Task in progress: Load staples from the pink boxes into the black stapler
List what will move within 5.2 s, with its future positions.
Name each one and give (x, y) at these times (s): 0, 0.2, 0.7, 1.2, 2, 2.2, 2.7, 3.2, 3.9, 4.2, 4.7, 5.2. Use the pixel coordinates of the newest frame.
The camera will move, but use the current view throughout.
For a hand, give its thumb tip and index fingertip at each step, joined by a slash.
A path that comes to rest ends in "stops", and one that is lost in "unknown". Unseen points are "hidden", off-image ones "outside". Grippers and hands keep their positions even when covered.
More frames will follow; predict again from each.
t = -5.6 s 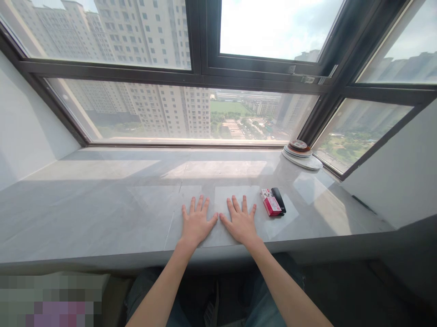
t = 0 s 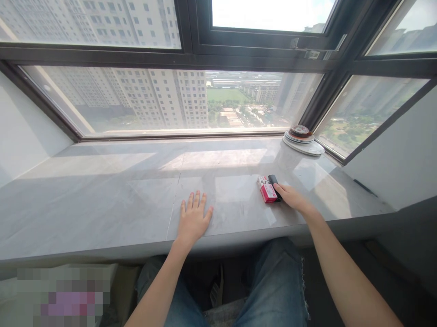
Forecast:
black stapler: (274, 186) (253, 191) (234, 196) (237, 196) (231, 200) (223, 199) (234, 196) stops
pink staple box: hidden hidden hidden (210, 204) (215, 211) (214, 214) (210, 213) (219, 215) (222, 213) (221, 213) (215, 214) (221, 215)
small white patterned box: (263, 182) (243, 184) (211, 186) stops
left hand: (211, 208)/(208, 195) (209, 206)/(209, 198) (213, 201)/(207, 198) (185, 197)/(179, 194) (223, 222)/(221, 204) (220, 220)/(220, 204) (211, 219)/(210, 204) (214, 221)/(212, 212) (213, 220)/(210, 211) (215, 220)/(211, 203) (213, 220)/(209, 210) (208, 219)/(204, 216)
right hand: (275, 185)/(275, 194) (252, 189)/(254, 198) (234, 195)/(234, 193) (233, 200)/(237, 194) (231, 202)/(228, 193) (216, 200)/(217, 197) (263, 189)/(257, 190) (234, 209)/(232, 215) (229, 208)/(233, 213) (226, 203)/(225, 201) (211, 202)/(211, 203) (228, 209)/(230, 214)

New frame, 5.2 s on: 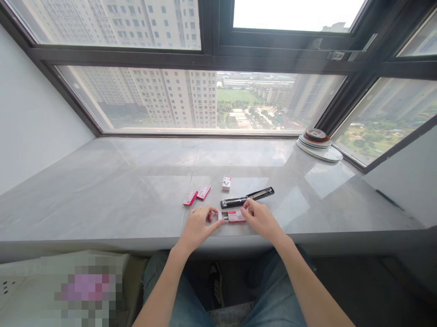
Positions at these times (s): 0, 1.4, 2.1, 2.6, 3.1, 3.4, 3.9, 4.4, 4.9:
black stapler: (247, 198) (235, 199) (244, 196) (243, 196) (245, 196) (246, 202) (202, 198) (182, 193) (183, 193)
pink staple box: (235, 216) (234, 215) (195, 207) (201, 210) hidden hidden hidden hidden (172, 200)
pink staple box: (190, 197) (190, 197) (192, 196) hidden hidden hidden hidden hidden (165, 201)
pink staple box: (203, 193) (203, 193) (203, 193) (203, 193) (213, 186) (220, 185) (189, 190) (179, 188) (170, 186)
small white patterned box: (226, 184) (226, 184) (226, 184) (226, 184) (226, 184) (228, 185) (196, 190) (175, 186) (176, 185)
left hand: (222, 219)/(218, 215) (225, 205)/(225, 201) (200, 210)/(194, 208) (208, 211)/(200, 192) (227, 197)/(219, 181) (231, 196)/(229, 183) (196, 202)/(197, 190) (174, 194)/(173, 183) (218, 205)/(221, 197)
right hand: (242, 211)/(244, 215) (238, 204)/(239, 198) (246, 200)/(249, 195) (246, 199)/(249, 195) (246, 198)/(249, 199) (244, 200)/(244, 205) (202, 203)/(204, 192) (183, 194)/(189, 185) (251, 200)/(249, 190)

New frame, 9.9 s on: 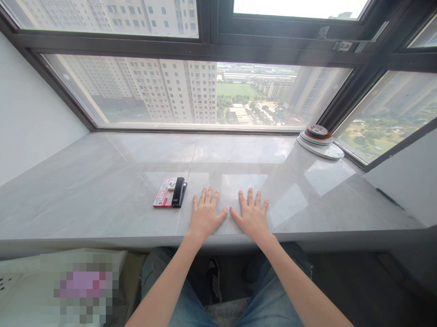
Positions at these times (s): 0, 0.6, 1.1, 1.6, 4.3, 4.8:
left hand: (225, 208)/(220, 191) (225, 209)/(216, 185) (224, 209)/(218, 187) (224, 208)/(219, 186) (233, 291)/(232, 298) (231, 290)/(230, 296)

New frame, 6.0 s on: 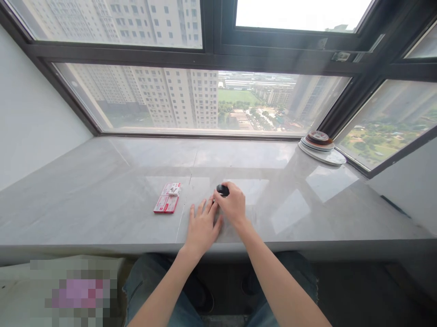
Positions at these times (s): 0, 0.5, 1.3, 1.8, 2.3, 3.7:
black stapler: (223, 192) (235, 195) (235, 195) (235, 195) (235, 195) (238, 199)
pink staple box: (171, 204) (172, 202) (230, 214) (218, 215) (229, 214) (228, 215)
left hand: (221, 217)/(222, 201) (187, 213)/(180, 200) (216, 222)/(216, 207) (216, 222)/(216, 207) (216, 214)/(216, 214) (219, 208)/(216, 203)
right hand: (221, 190)/(224, 188) (273, 207)/(270, 203) (237, 209)/(240, 211) (221, 214)/(221, 218) (235, 220)/(234, 212) (251, 198)/(249, 203)

